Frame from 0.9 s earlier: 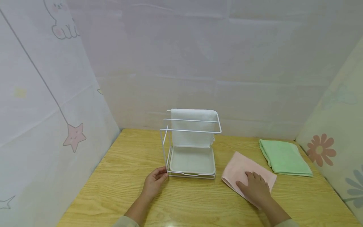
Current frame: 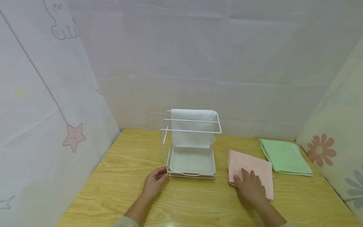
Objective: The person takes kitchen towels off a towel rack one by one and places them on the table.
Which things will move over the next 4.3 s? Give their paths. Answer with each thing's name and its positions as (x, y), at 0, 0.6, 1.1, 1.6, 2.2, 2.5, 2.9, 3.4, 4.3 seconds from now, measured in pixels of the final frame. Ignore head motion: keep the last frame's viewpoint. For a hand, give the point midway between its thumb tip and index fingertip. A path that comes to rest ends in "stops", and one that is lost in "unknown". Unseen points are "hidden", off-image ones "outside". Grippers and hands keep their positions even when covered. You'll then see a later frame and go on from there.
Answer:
pink kitchen towel: (250, 173) (247, 168) (247, 160) (246, 154) (246, 152) stops
right hand: (233, 172) (221, 175) (224, 170) (224, 164) unknown

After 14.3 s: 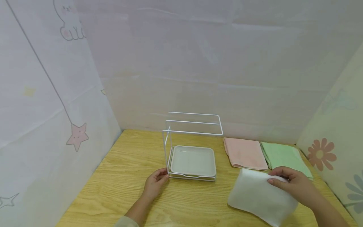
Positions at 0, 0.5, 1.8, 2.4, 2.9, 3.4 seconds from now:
white kitchen towel: (263, 196) (259, 198) (251, 195) stops
right hand: (264, 178) (256, 176) (246, 172) (245, 172) (245, 183) (234, 188)

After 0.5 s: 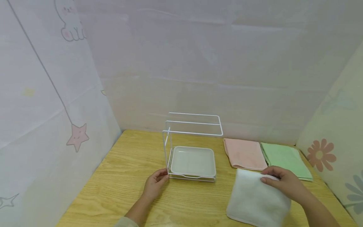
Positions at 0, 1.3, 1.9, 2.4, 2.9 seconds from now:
white kitchen towel: (259, 198) (250, 195) stops
right hand: (256, 177) (245, 173) (245, 172) (245, 183) (234, 189)

